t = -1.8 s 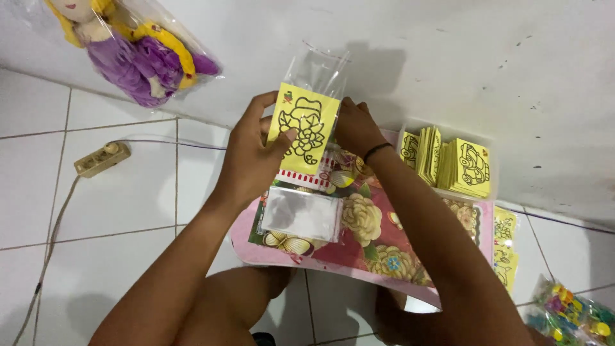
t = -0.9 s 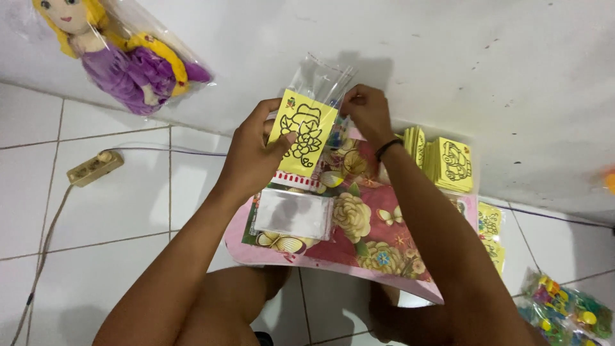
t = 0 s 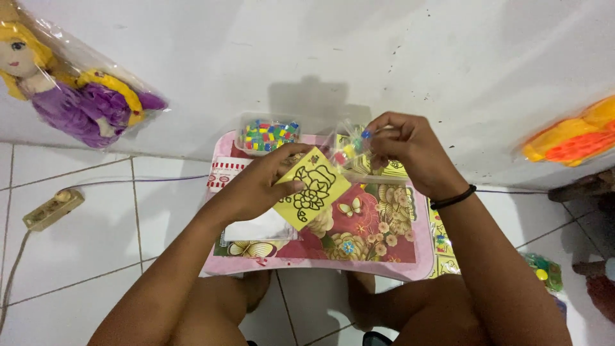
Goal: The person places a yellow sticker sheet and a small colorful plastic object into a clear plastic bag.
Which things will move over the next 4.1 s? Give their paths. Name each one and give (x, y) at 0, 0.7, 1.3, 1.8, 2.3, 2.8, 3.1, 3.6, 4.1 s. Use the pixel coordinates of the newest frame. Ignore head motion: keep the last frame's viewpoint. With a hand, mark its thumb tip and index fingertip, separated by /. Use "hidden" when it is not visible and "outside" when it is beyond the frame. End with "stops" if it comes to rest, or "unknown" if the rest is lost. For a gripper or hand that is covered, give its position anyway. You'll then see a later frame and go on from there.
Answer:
yellow flower sticker sheet: (311, 187) (318, 201) (321, 196) (322, 185) (322, 185) (321, 186) stops
clear plastic bag: (321, 178) (329, 195) (335, 193) stops
small colorful plastic strip: (352, 147) (331, 182) (334, 184) (325, 174) (316, 170) (313, 170) (312, 171) (310, 172) (312, 176)
left hand: (296, 184)/(308, 151) (317, 191)/(331, 159) (311, 176)/(317, 147) (304, 179)/(305, 138) (306, 179)/(308, 140) (305, 179)/(307, 139) (302, 177)/(305, 140) (301, 181)/(306, 142) (306, 180)/(313, 156)
right hand: (372, 144)/(366, 136) (348, 178)/(350, 177) (343, 188)/(349, 186) (339, 169)/(335, 167) (348, 176)/(338, 174) (332, 172)/(334, 166) (333, 175)/(331, 169) (331, 178)/(329, 175) (341, 170)/(336, 173)

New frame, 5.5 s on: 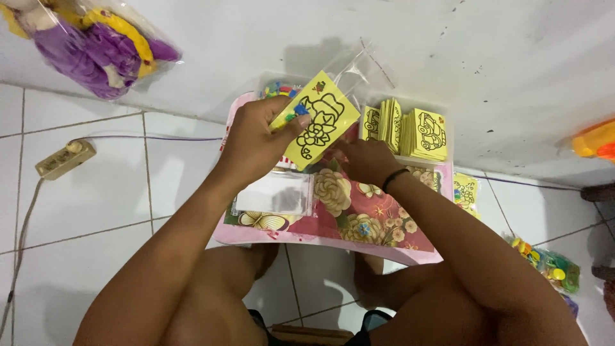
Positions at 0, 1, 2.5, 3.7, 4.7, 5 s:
yellow flower sticker sheet: (315, 120) (319, 141) (344, 173) (349, 170) (354, 159) (355, 159)
clear plastic bag: (327, 109) (331, 130) (358, 166) (363, 163) (367, 151) (368, 151)
small colorful plastic strip: (292, 115) (300, 132) (329, 158) (331, 159) (332, 151) (333, 150)
left hand: (301, 119)/(306, 120) (306, 137)/(311, 142) (331, 164)/(340, 164) (349, 181)/(349, 154) (354, 166)/(351, 138) (356, 166)/(352, 137)
right hand: (345, 164)/(342, 149) (402, 115)/(400, 103) (397, 154)/(388, 149) (391, 158)/(389, 148) (445, 116)/(380, 139) (431, 122)/(379, 140)

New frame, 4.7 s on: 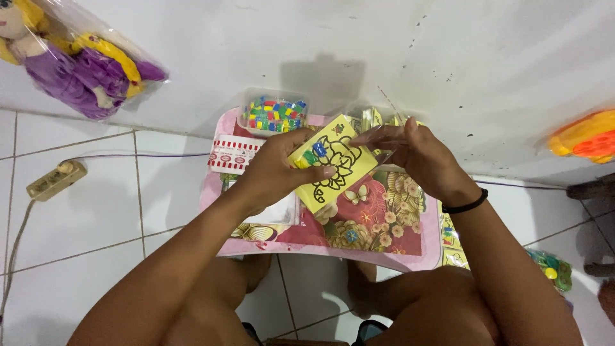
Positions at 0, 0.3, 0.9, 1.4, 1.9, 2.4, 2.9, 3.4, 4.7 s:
yellow flower sticker sheet: (332, 163) (333, 163) (332, 163) (328, 148) (345, 165) (341, 162) (351, 152) (356, 158) (397, 158)
clear plastic bag: (344, 155) (345, 155) (343, 155) (339, 135) (347, 153) (342, 147) (351, 150) (356, 158) (397, 158)
small colorful plastic strip: (310, 157) (311, 156) (310, 156) (306, 145) (330, 168) (327, 173) (338, 157) (344, 166) (393, 175)
left hand: (331, 170)/(329, 143) (334, 169)/(330, 142) (332, 170)/(329, 143) (326, 157)/(321, 134) (327, 146)/(323, 98) (309, 127)/(295, 102) (315, 140)/(326, 128) (328, 149)/(331, 142) (356, 155)/(354, 150)
right hand: (414, 118)/(358, 142) (401, 124)/(357, 143) (376, 151)/(353, 163) (409, 104)/(387, 102) (375, 148)/(370, 147) (369, 150)/(374, 119) (372, 144)/(369, 125) (379, 151)/(377, 138) (420, 151)/(418, 142)

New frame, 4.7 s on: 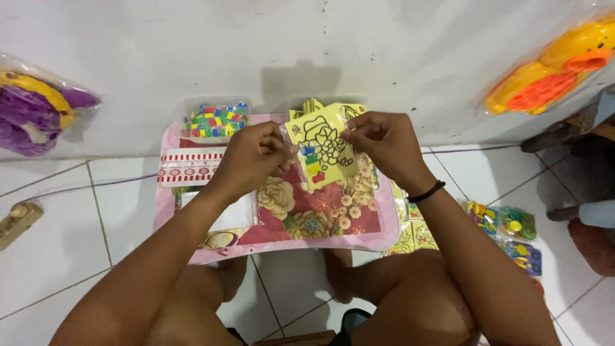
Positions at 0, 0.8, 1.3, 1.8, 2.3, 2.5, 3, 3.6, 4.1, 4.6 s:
yellow flower sticker sheet: (323, 147) (445, 152) (438, 189) (412, 200) (412, 200) (413, 200) (411, 199) (411, 199) hidden hidden
clear plastic bag: (323, 147) (445, 152) (438, 189) (412, 200) (412, 200) (413, 200) (411, 199) (411, 199) hidden hidden
small colorful plastic strip: (312, 164) (439, 165) (430, 194) (406, 203) (408, 204) (410, 205) (407, 203) (407, 203) hidden hidden
left hand: (288, 151)/(287, 147) (374, 212)/(376, 212) (412, 205)/(411, 207) (400, 185)/(400, 187) (403, 184)/(404, 188) (404, 185)/(403, 189) (384, 188)/(385, 187) (300, 172)/(302, 172) (266, 219)/(273, 210) (231, 203)/(240, 200)
right hand: (347, 136)/(345, 127) (470, 150)/(470, 145) (454, 187)/(453, 187) (422, 197)/(423, 197) (426, 199)/(426, 199) (423, 197)/(427, 195) (416, 184)/(417, 185) (335, 160)/(368, 167) (320, 146)/(326, 141) (274, 190)/(276, 185)

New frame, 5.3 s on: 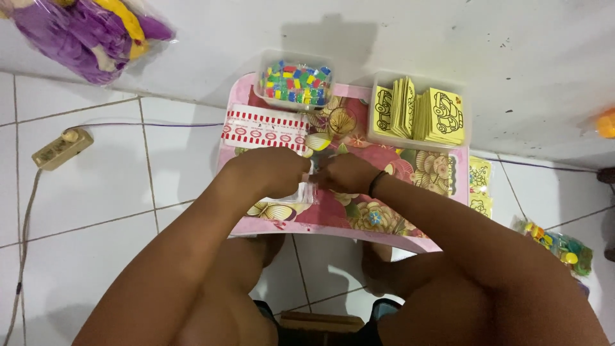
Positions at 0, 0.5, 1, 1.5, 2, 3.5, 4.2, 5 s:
clear plastic bag: (288, 183) (292, 182) (299, 178) (319, 164) (355, 134) (387, 129) (389, 122) (388, 120)
left hand: (293, 179)/(298, 178) (304, 179)/(305, 177) (308, 179)/(307, 176) (308, 179)/(309, 176) (350, 151)/(345, 91) (361, 148)/(362, 152) (353, 139)/(361, 129) (354, 137)/(360, 135)
right hand: (321, 186)/(319, 184) (322, 184)/(321, 182) (332, 189)/(334, 188) (343, 153)/(338, 144) (385, 130)/(376, 120) (423, 107)/(417, 106) (451, 88)/(432, 96) (399, 125)/(406, 129)

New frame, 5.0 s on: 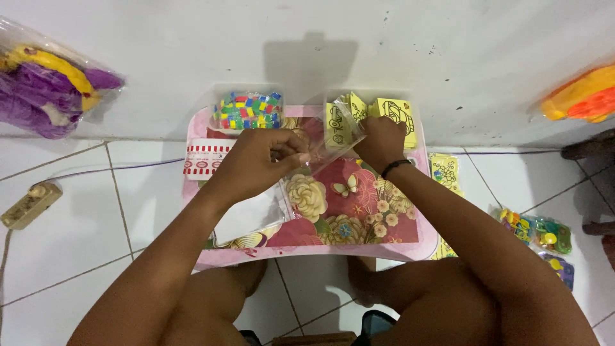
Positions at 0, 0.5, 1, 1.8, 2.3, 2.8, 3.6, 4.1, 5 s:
clear plastic bag: (322, 139) (323, 140) (329, 141) (322, 144) (328, 159) (327, 159) (322, 167) (323, 161) (320, 171)
yellow flower sticker sheet: (363, 111) (365, 104) (395, 87) (381, 109) (345, 146) (327, 162) (314, 174) (312, 172) (309, 183)
left hand: (300, 158)/(307, 155) (301, 159)/(307, 154) (310, 169)/(310, 161) (303, 158)/(307, 157) (318, 169)/(326, 165) (315, 165)/(324, 156) (309, 167)/(316, 165) (307, 163)/(313, 163) (310, 164)/(309, 171)
right hand: (358, 136)/(366, 138) (388, 109)/(392, 109) (425, 81)/(445, 52) (426, 107)/(433, 87) (377, 135)/(384, 113) (366, 137)/(360, 134) (349, 163)/(342, 148) (360, 143)/(368, 105) (347, 167)/(341, 156)

